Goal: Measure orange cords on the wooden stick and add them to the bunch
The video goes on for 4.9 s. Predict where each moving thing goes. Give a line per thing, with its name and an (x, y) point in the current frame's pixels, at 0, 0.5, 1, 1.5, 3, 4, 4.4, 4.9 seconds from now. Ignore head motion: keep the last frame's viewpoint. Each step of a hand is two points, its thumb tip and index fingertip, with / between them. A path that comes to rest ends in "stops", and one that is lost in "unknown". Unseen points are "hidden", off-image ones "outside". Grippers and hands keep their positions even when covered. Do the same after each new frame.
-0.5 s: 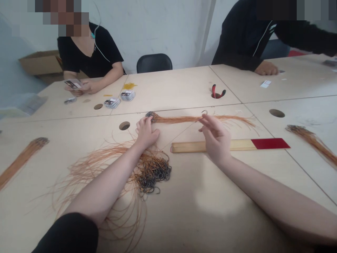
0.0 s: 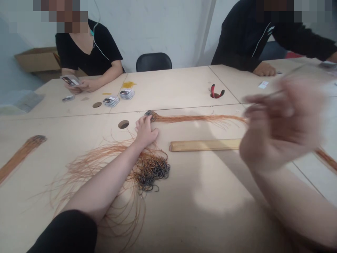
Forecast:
single orange cord with hook: (191, 135) (196, 146) (198, 146) (198, 146) (208, 144) (210, 143) stops

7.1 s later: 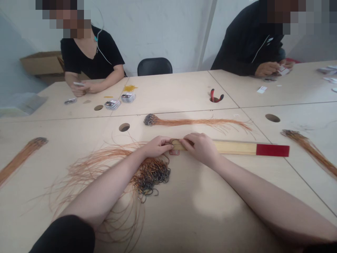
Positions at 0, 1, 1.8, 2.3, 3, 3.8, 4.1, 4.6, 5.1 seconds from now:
wooden stick with red end: (230, 148) (229, 148) (229, 147) (230, 143) (230, 142) (226, 139) (226, 142) stops
right hand: (182, 140)/(187, 145) (182, 142)/(187, 147) (181, 139)/(187, 145) (182, 142)/(187, 144) (184, 144)/(188, 145) (186, 145)/(181, 146) (185, 148)/(181, 146) (182, 150)/(178, 139) (183, 149)/(177, 139)

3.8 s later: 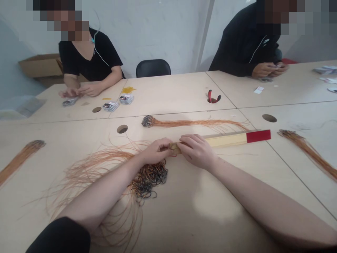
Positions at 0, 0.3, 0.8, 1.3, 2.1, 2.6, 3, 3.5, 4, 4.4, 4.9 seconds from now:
wooden stick with red end: (222, 141) (223, 143) (222, 143) (223, 144) (225, 147) stops
left hand: (175, 152)/(176, 153) (173, 152)/(175, 153) (172, 148)/(173, 151) (172, 146)/(173, 150) (172, 142)/(172, 146) (172, 146)/(174, 150) (171, 147)/(173, 150) (170, 146)/(172, 150) (170, 148)/(171, 152) stops
right hand: (184, 147)/(179, 147) (182, 149)/(178, 148) (180, 151)/(175, 140) (181, 150)/(175, 141) (181, 147)/(175, 138) (178, 151)/(176, 139) (178, 151)/(175, 140) (178, 151)/(175, 138) (178, 152)/(171, 140) stops

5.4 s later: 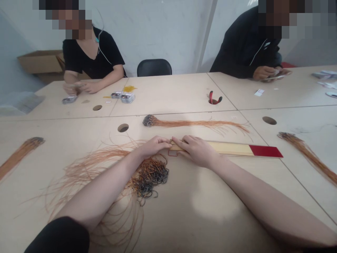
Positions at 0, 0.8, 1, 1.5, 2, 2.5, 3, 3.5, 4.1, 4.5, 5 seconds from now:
single orange cord with hook: (214, 150) (214, 157) (212, 165) (214, 171) (211, 181) (208, 182) (208, 178) (209, 181) (208, 170) stops
left hand: (172, 146)/(172, 151) (171, 141)/(174, 150) (172, 145)/(173, 152) (168, 135)/(169, 136) (163, 132)/(162, 131) (168, 150)/(170, 145) (169, 152)/(171, 148) (170, 150)/(172, 146) (169, 148)/(171, 146) (168, 145)/(169, 144) (168, 144)/(170, 142)
right hand: (179, 151)/(173, 139) (186, 153)/(176, 137) (180, 155)/(173, 141) (178, 154)/(172, 142) (178, 155)/(173, 152) (177, 156)/(172, 152) (177, 157)/(170, 151) (180, 154)/(176, 150) (178, 152)/(179, 154) (179, 149)/(178, 152) (180, 150)/(178, 152)

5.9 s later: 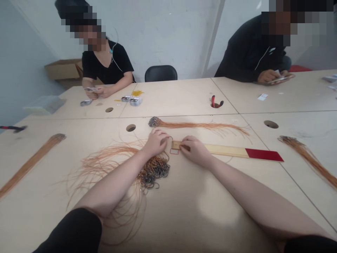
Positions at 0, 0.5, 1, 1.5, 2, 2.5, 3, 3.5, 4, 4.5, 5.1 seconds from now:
single orange cord with hook: (203, 159) (201, 157) (199, 154) (198, 152) (197, 152) (192, 125) (196, 126) stops
left hand: (166, 140)/(171, 138) (167, 140)/(168, 141) (168, 140)/(170, 138) (166, 142)/(168, 141) (165, 142)/(166, 142) (157, 127)/(153, 127) (157, 129)/(158, 128) (168, 137)/(170, 129) (169, 138)/(170, 129) (165, 134)/(163, 129) (162, 133)/(158, 129)
right hand: (183, 146)/(181, 149) (183, 146)/(181, 149) (183, 146)/(180, 148) (183, 146)/(180, 148) (183, 146)/(181, 149) (208, 126)/(205, 126) (227, 122)/(226, 123) (224, 123)/(223, 124) stops

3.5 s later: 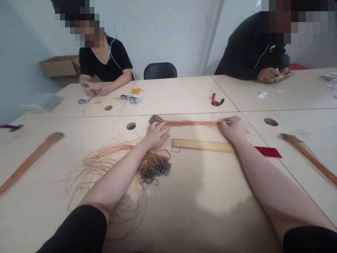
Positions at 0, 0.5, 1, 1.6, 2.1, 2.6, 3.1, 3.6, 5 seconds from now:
left hand: (169, 135)/(171, 127) (170, 136)/(170, 127) (166, 132)/(163, 127) (162, 131)/(158, 127) (162, 131)/(158, 129) (162, 131)/(160, 127) (161, 131)/(157, 127) (163, 142)/(163, 139) (168, 158)/(159, 158)

